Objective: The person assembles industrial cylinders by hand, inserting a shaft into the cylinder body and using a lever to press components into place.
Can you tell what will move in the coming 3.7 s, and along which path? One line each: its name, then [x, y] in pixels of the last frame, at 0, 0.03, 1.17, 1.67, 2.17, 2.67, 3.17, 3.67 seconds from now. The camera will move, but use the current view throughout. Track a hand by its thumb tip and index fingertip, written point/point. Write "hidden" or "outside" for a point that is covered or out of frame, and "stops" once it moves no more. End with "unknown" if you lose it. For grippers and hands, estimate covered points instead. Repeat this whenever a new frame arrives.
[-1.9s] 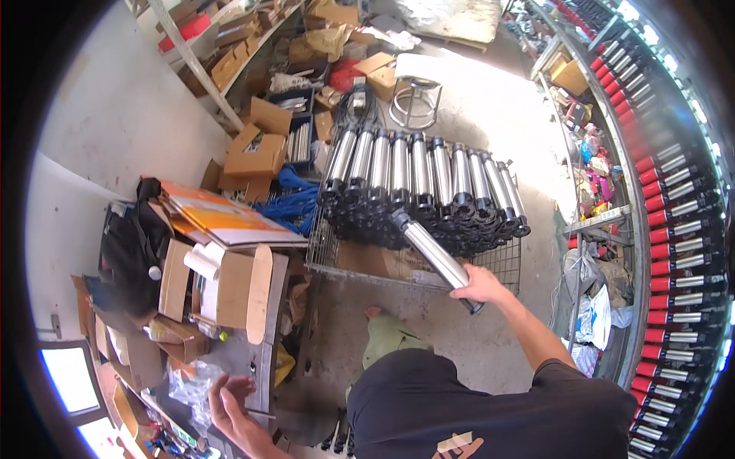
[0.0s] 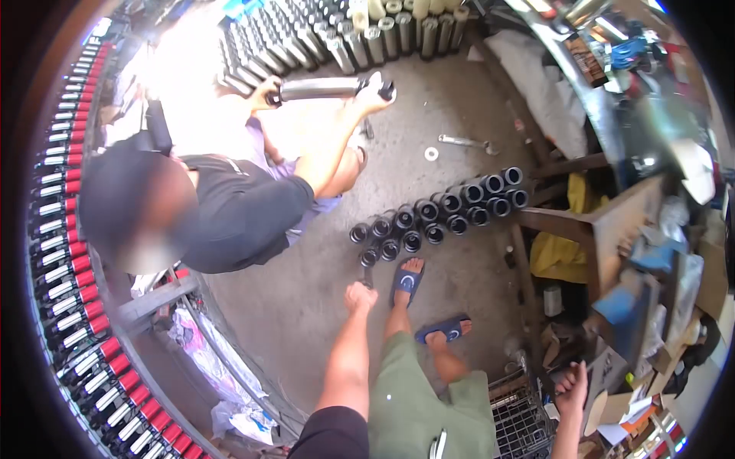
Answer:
long dark metal rod: hidden hidden [591, 398] [617, 393] [621, 384] [615, 374] [615, 373] [645, 383]
right hand: [584, 363]/[574, 366] [584, 364]/[573, 368] [523, 455]/outside outside [557, 446]/[541, 454] [554, 439]/[539, 447] [555, 440]/[541, 447] [575, 456]/outside

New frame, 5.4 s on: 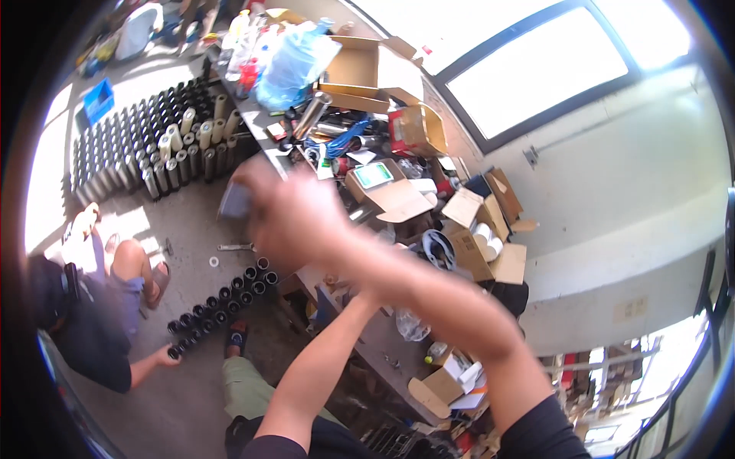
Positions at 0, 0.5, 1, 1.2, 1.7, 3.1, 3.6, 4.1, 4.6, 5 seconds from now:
steel cylinder with black end caps: hidden [402, 272] [416, 284] [395, 272] [404, 289] [399, 286] stops
long dark metal rod: hidden [445, 296] [460, 257] [442, 266] [427, 245] [436, 225] [417, 281] [432, 298] [358, 302] [379, 276]
left hand: [428, 286]/[417, 262] [427, 283]/[413, 259] [434, 296]/[428, 272] [420, 283]/[412, 255] [434, 296]/[425, 270] [336, 240]/[333, 235] [366, 155]/[369, 152] [389, 183]/[368, 191] [478, 234]/[476, 226] [322, 264]/[309, 261]
right hand: [279, 206]/[280, 182] [492, 380]/[490, 384] [493, 191]/[493, 197] [523, 328]/[516, 335] [341, 152]/[328, 133] [488, 224]/[478, 222] [464, 340]/[467, 347] [459, 356]/[463, 362] [310, 369]/[304, 388] [329, 337]/[340, 323]

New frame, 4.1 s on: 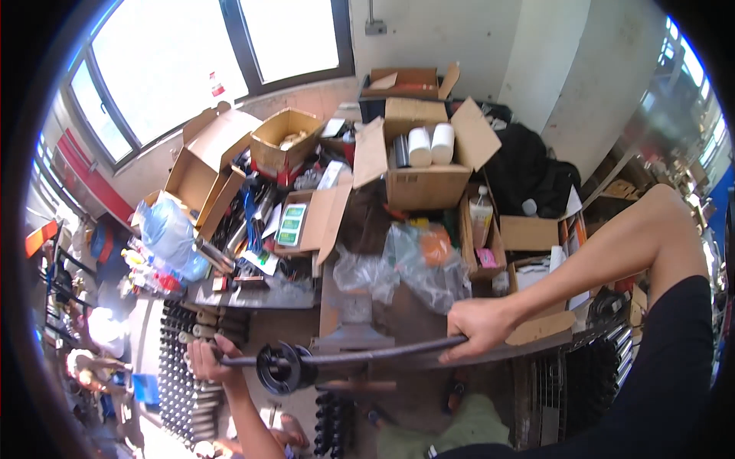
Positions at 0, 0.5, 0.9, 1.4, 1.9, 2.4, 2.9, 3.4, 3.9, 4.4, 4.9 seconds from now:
steel cylinder with black end caps: [308, 363] [308, 363] [308, 363] [308, 363] [308, 363] [308, 363] [308, 363] [308, 363] [308, 363] [299, 357] [368, 420]
long dark metal rod: [345, 358] [317, 399] [290, 412] [293, 328] [315, 313] [333, 287] [323, 395] [366, 333] [400, 423] [630, 456] [471, 443]
left hand: [214, 329]/[217, 348] [305, 252]/[300, 242] [278, 393]/[282, 387] [283, 414]/[279, 417] [238, 366]/[232, 373] [236, 316]/[226, 319] [268, 299]/[254, 293] [259, 282]/[250, 280] [309, 380]/[308, 375] [309, 386]/[292, 344] [339, 413]/[381, 411]
right hand: [447, 366]/[474, 349] outside [318, 444]/[317, 428] [318, 207]/[314, 202] [412, 238]/[418, 225] [452, 274]/[471, 256] [482, 382]/[504, 372] [487, 376]/[512, 366] [460, 374]/[458, 368] [565, 342]/[568, 344] [470, 396]/[475, 406]

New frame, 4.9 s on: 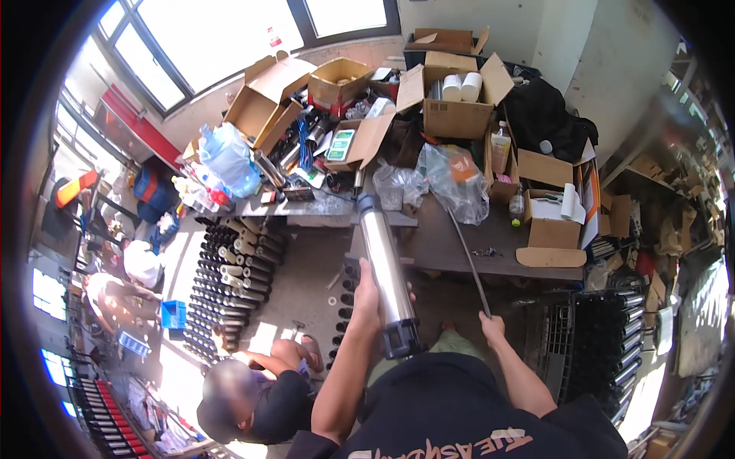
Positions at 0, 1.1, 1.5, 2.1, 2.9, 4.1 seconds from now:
steel cylinder with black end caps: [386, 273] [351, 243] [344, 236] [344, 251] [335, 245] [354, 259]
long dark metal rod: [469, 258] [438, 251] [440, 244] [432, 251] [436, 261] [436, 261]
left hand: [362, 257]/[398, 267] [327, 242]/[367, 240] [311, 251]/[355, 236] [324, 247]/[364, 243] [300, 256]/[343, 242] [329, 248]/[371, 244]
right hand: [481, 312]/[485, 326] [459, 287]/[458, 293] [459, 287]/[459, 294] [461, 288]/[462, 296] [474, 311]/[474, 319] [468, 326]/[474, 328]

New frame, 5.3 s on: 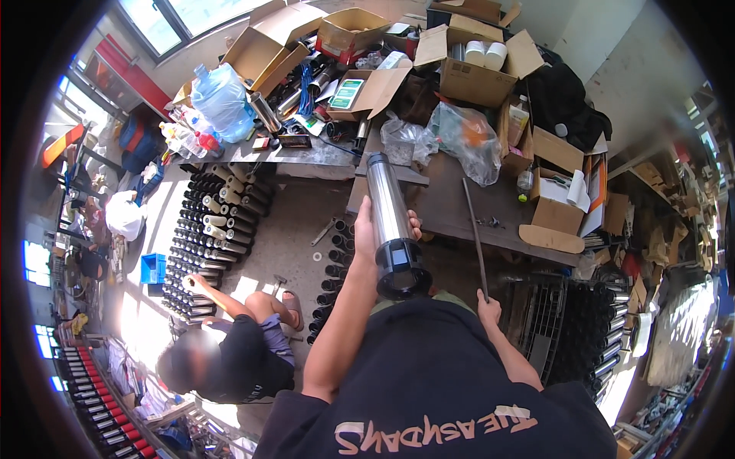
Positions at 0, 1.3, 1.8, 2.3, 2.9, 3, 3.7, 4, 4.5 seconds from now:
steel cylinder with black end caps: [392, 220] [375, 164] [372, 157] [369, 160] [406, 189] [402, 189] [358, 203] [344, 194] [367, 197]
long dark metal rod: [475, 239] [458, 125] [458, 126] [468, 133] [467, 226] [464, 224] [451, 218] stops
left hand: [366, 195]/[407, 206] [365, 150]/[382, 147] [365, 155]/[385, 164] [365, 157]/[377, 156] [372, 196]/[436, 181] [367, 196]/[435, 181] [325, 198]/[381, 184] [293, 215]/[345, 181] [337, 188]/[382, 185]
right hand: [479, 292]/[481, 304] [547, 127]/[557, 142] [553, 123]/[556, 135] [559, 134]/[559, 148] [491, 258]/[489, 283] [487, 259]/[486, 284] [467, 248]/[463, 254] [476, 283]/[476, 291] [472, 289]/[475, 293]

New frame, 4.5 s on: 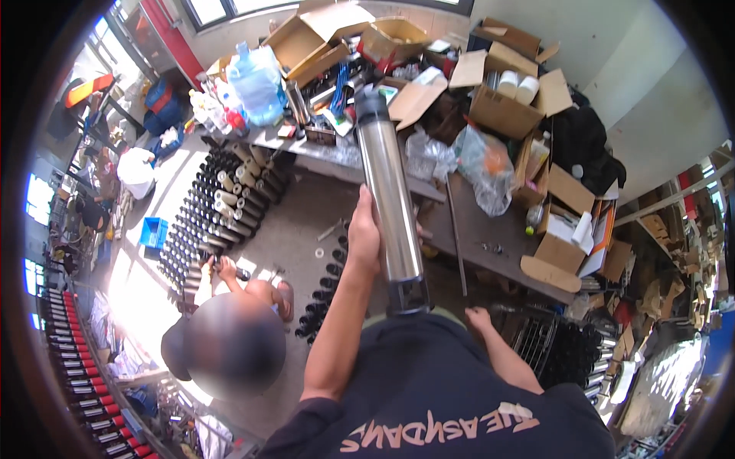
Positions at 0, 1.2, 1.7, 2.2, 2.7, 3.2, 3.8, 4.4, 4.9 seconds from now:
steel cylinder with black end caps: [389, 201] [366, 206] [356, 202] [363, 199] [549, 324] [542, 372] hidden hidden hidden
long dark metal rod: [456, 236] [456, 236] [456, 236] [456, 236] [456, 236] [456, 236] hidden hidden [472, 245]
steel cylinder with black end caps: hidden hidden hidden hidden hidden hidden hidden [319, 342] [344, 333]
left hand: [363, 187]/[405, 193] [332, 195]/[381, 194] [329, 191]/[373, 185] [339, 197]/[371, 204] [518, 309]/[523, 300] [478, 323]/[472, 320] [356, 341]/[350, 345] [328, 345]/[318, 345] [339, 378]/[339, 378]
right hand: [466, 310]/[468, 315] [454, 320]/[458, 321] [457, 312]/[461, 315] [459, 318]/[460, 322] [522, 358]/[530, 349] [533, 388]/[535, 390] [527, 359]/[536, 361] [486, 273]/[488, 272] [481, 290]/[481, 299]

